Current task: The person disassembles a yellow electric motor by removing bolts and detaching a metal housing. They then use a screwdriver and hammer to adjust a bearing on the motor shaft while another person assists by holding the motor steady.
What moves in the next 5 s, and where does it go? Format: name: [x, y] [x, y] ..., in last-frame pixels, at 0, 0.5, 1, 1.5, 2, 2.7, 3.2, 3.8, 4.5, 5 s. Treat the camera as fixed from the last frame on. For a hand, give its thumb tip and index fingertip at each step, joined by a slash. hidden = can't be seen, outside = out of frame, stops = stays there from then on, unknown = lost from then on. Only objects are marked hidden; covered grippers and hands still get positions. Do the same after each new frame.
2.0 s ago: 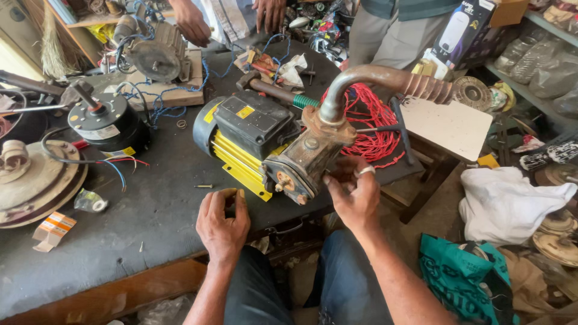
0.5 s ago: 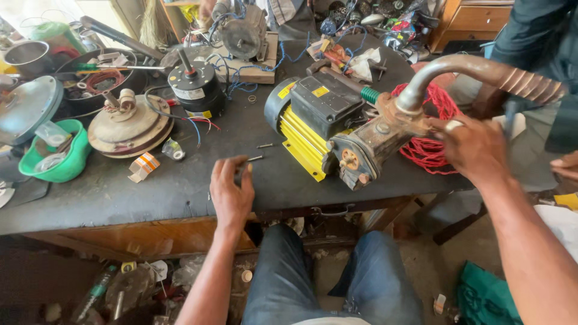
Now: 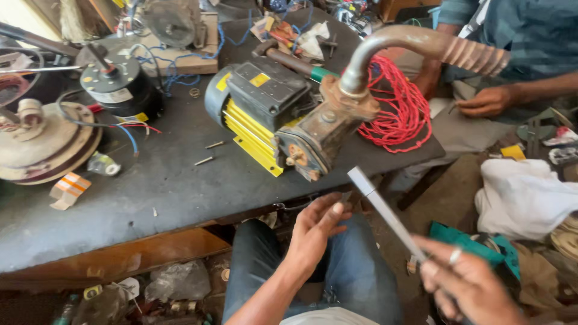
T-handle socket wrench: [411, 242] [406, 257] [394, 228] [389, 234] [386, 246] [391, 242] [390, 243] [454, 147] [337, 75] [337, 75]
left hand: [340, 205]/[341, 196] [332, 189]/[335, 188] [335, 188]/[339, 187] [334, 188]/[337, 185] [327, 188]/[332, 185] [327, 188]/[327, 183] [324, 183]/[325, 181] [318, 179]/[325, 179] [271, 176]/[274, 176] [244, 162]/[239, 160]
right hand: [426, 265]/[413, 239] [406, 256]/[386, 240] [412, 249]/[401, 225] [402, 254]/[399, 238] [405, 272]/[395, 265] [423, 284]/[405, 266] [418, 286]/[415, 264] [482, 178]/[480, 170] [327, 180]/[324, 180] [325, 190]/[327, 186]

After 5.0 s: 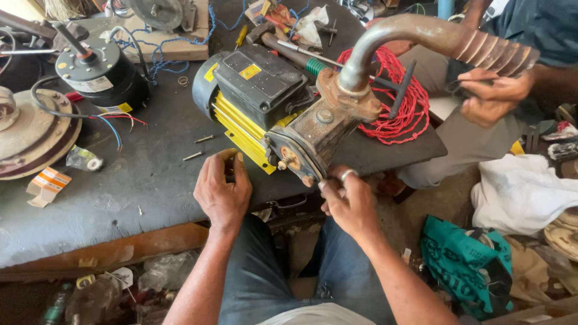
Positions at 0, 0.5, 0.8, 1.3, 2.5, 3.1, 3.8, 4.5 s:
yellow and grey electric motor: [248, 97] [248, 97] [248, 97] [248, 97] [248, 97] [248, 97] [292, 89] [267, 114]
rusty pump housing with curved pipe: [334, 116] [334, 116] [334, 116] [334, 116] [334, 116] [366, 107] [360, 135] [403, 112]
steel bolt: hidden hidden hidden [327, 182] [188, 152] stops
left hand: [238, 156]/[233, 154] [238, 154]/[233, 153] [237, 154]/[233, 153] [228, 157]/[223, 154] [143, 150]/[139, 145] [340, 154]/[337, 63] [350, 159]/[333, 87] [401, 125]/[365, 105]
right hand: [322, 186]/[325, 181] [324, 175]/[335, 171] [327, 178]/[339, 171] [320, 182]/[332, 176] [226, 201]/[224, 193] [361, 171]/[371, 141] [353, 163]/[363, 134] [402, 125]/[375, 118]

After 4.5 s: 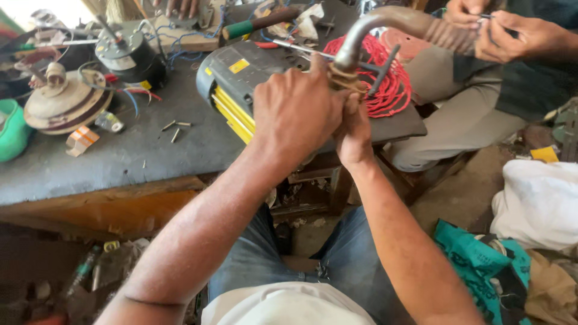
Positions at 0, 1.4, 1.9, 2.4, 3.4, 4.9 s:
yellow and grey electric motor: [235, 86] hidden hidden [272, 103] [260, 96] hidden
rusty pump housing with curved pipe: [345, 81] [358, 110] [343, 107] [340, 112] [349, 138] [332, 151]
right hand: [357, 100]/[337, 95] [376, 113]/[367, 96] [362, 109]/[349, 95] [361, 110]/[347, 102] [374, 139]/[354, 109] [348, 139]/[350, 116]

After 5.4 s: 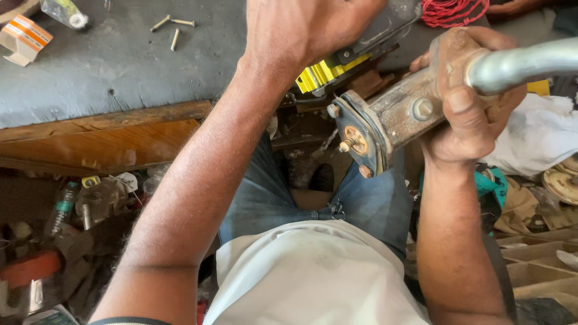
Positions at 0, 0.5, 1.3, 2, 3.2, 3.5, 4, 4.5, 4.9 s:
yellow and grey electric motor: hidden [340, 23] [323, 10] outside outside [325, 6] [306, 1] outside outside
rusty pump housing with curved pipe: [424, 104] [432, 96] [426, 86] [422, 103] [502, 106] [461, 84] [479, 101] outside outside
right hand: [459, 92]/[466, 44] [474, 85]/[465, 42] [470, 72]/[455, 31] [461, 92]/[458, 39] outside/[537, 40] [520, 45]/[497, 32] [547, 80]/[530, 37] outside outside

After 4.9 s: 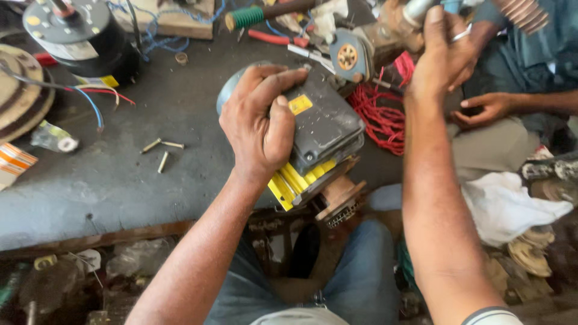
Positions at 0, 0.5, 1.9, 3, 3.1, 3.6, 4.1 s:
yellow and grey electric motor: [298, 131] [288, 119] [290, 121] [341, 116] [331, 123] [294, 136] [294, 136]
rusty pump housing with curved pipe: [384, 38] [400, 97] [423, 108] stops
black rubber O-ring: hidden hidden hidden hidden hidden [439, 145] [372, 241]
left hand: [277, 105]/[295, 76] [279, 97]/[290, 72] [283, 96]/[294, 71] [296, 79]/[311, 50] [289, 84]/[305, 57] [232, 178]/[226, 162] [330, 278]/[326, 246]
right hand: [432, 12]/[427, 17] [433, 83]/[439, 75] [354, 222]/[381, 191] [441, 185]/[484, 154] [479, 167]/outside [457, 149]/[451, 141] [378, 225]/[375, 214]

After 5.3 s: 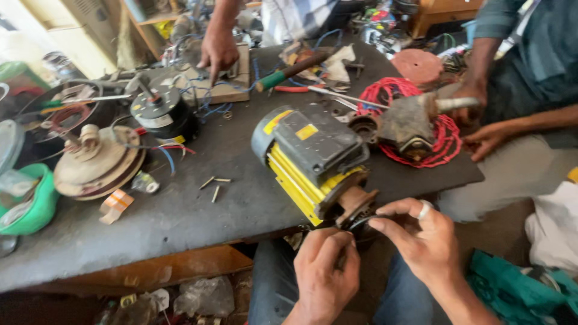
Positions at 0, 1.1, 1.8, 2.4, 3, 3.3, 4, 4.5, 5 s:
left hand: [350, 242]/[347, 237] [346, 228]/[342, 220] [343, 230]/[353, 215] [344, 236]/[351, 217] [347, 238]/[352, 226] [347, 243]/[351, 225] [268, 106]/[257, 102] [279, 102]/[269, 102] [262, 102]/[256, 102]
right hand: [373, 219]/[380, 211] [372, 215]/[383, 209] [380, 224]/[378, 220] [361, 244]/[357, 246] [381, 237]/[379, 228] [401, 215]/[400, 206] [392, 171]/[396, 170] stops

